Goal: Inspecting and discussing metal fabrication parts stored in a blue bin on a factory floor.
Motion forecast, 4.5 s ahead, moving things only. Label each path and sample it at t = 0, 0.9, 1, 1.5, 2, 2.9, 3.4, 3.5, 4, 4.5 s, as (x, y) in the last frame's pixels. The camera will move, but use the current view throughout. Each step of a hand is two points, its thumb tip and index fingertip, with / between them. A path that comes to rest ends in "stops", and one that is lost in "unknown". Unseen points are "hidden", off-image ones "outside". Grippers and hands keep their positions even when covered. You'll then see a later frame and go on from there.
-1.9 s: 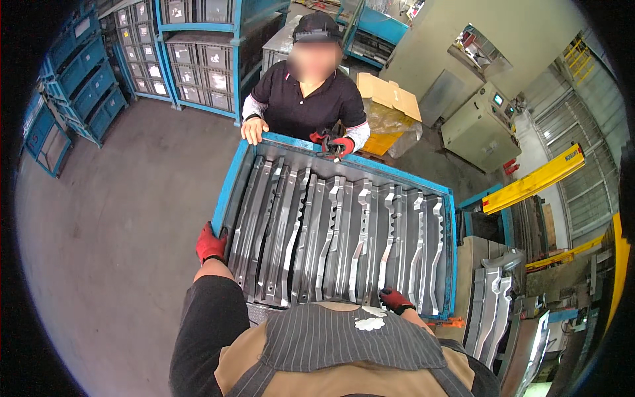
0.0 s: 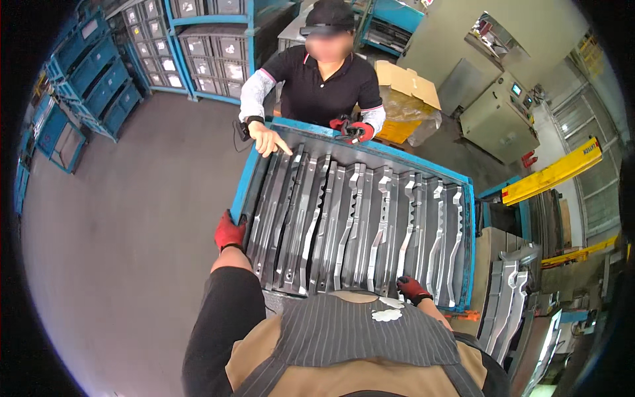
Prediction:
right hand: (396, 283)/(398, 281) (391, 280)/(391, 276) (391, 280)/(391, 278) (391, 278)/(390, 276) (390, 280)/(389, 276) (386, 275)/(384, 274) (389, 274)/(388, 272) (388, 275)/(387, 273) (383, 276)/(382, 272) (384, 278)/(389, 273)

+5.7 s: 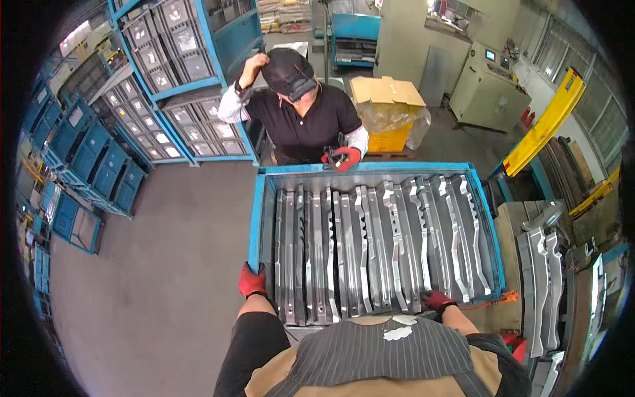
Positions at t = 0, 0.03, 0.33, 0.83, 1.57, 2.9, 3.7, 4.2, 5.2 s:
left hand: (264, 266)/(249, 263) (268, 263)/(253, 260) (257, 271)/(242, 266) (252, 353)/(248, 355) (293, 376)/(291, 376) (335, 379)/(332, 379) (342, 330)/(340, 330) outside outside
right hand: (420, 300)/(422, 295) (425, 300)/(427, 295) (414, 300)/(417, 294) (427, 297)/(425, 294) (389, 274)/(390, 270) (445, 306)/(446, 307) (439, 286)/(444, 280) (419, 268)/(426, 261) (299, 301)/(302, 288)

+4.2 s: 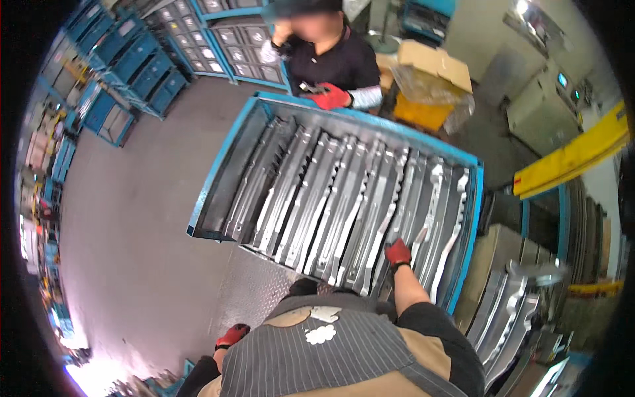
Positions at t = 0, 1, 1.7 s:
left hand: (245, 331)/(244, 329) (202, 328)/(206, 327) (158, 284)/(162, 286)
right hand: (381, 245)/(394, 243) (237, 214)/(246, 204) (220, 192)/(237, 175)

